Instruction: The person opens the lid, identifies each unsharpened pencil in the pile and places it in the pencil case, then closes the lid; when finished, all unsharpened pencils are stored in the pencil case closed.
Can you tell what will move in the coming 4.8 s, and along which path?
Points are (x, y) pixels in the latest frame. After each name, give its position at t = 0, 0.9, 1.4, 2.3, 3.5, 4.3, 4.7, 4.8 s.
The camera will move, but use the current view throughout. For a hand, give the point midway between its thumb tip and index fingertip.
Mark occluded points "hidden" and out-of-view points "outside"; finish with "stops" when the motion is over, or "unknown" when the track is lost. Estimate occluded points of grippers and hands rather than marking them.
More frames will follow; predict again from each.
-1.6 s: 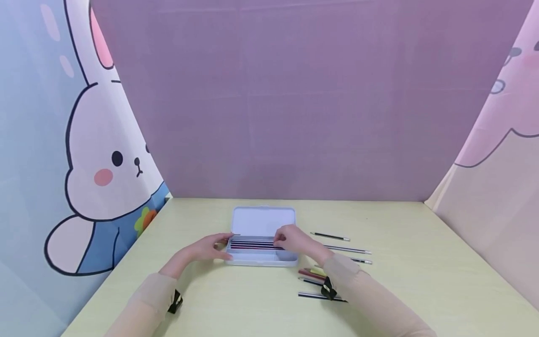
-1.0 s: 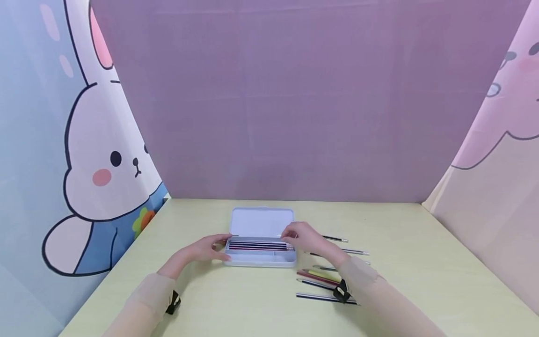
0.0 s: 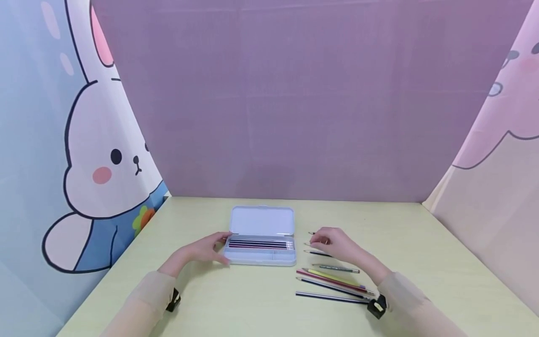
red unsharpened pencil: (333, 281) (333, 281) (333, 281) (333, 281) (336, 277) (333, 260) (323, 251) (321, 250)
right hand: (310, 246) (335, 260) (342, 271) (346, 287) (349, 282) (347, 268) (338, 258) (336, 255)

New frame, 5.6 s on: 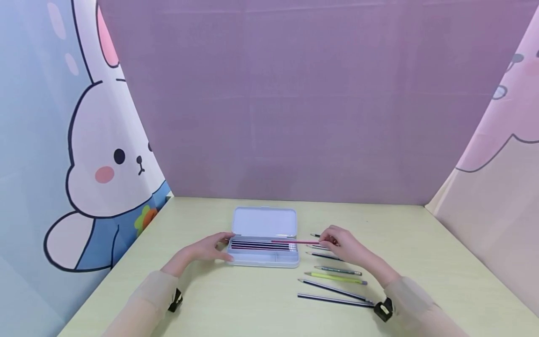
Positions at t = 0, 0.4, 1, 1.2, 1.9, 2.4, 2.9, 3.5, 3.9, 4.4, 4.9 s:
red unsharpened pencil: (303, 242) (296, 240) (285, 238) (281, 238) (265, 241) stops
right hand: (319, 244) (310, 242) (299, 241) (296, 239) (281, 240) (278, 240) (277, 241) (277, 239) (281, 238) (292, 239) (303, 245)

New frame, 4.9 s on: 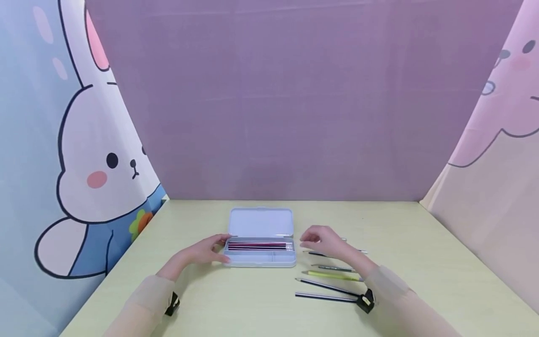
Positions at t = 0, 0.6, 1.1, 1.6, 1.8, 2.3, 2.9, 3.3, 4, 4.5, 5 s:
dark striped unsharpened pencil: (334, 299) (334, 299) (334, 299) (334, 299) (334, 299) (334, 299) (334, 298) (334, 298) (334, 285) (328, 271) (320, 261)
right hand: (300, 245) (320, 251) (332, 261) (334, 277) (336, 282) (342, 296) (344, 302) (346, 302) (347, 287) (343, 274) (335, 267)

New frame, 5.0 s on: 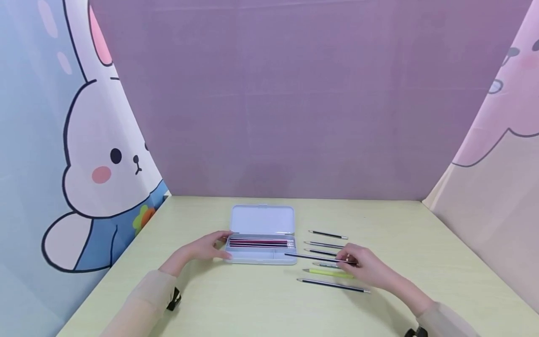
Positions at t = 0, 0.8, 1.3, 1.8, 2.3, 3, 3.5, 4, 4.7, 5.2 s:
dark striped unsharpened pencil: (321, 258) (305, 245) (292, 239) (277, 237) (265, 237) (260, 240) stops
right hand: (336, 265) (321, 250) (307, 245) (296, 239) (284, 240) (276, 242) (276, 243) (274, 241) (278, 223) (284, 212)

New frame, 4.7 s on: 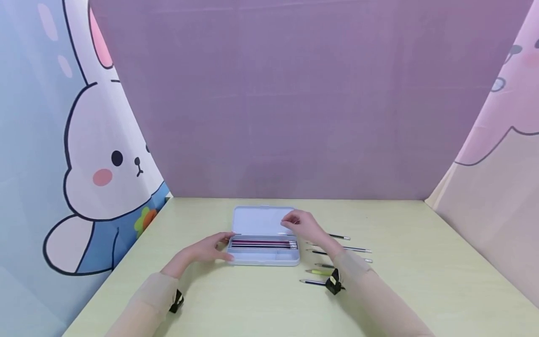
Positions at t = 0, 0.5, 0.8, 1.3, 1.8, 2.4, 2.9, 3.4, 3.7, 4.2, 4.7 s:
pale blue pencil case: (264, 237) (264, 237) (264, 237) (264, 237) (265, 237) (264, 242) (263, 247) stops
right hand: (280, 224) (285, 213) (287, 211) (288, 213) (293, 213) (291, 219) (291, 228) (286, 243) stops

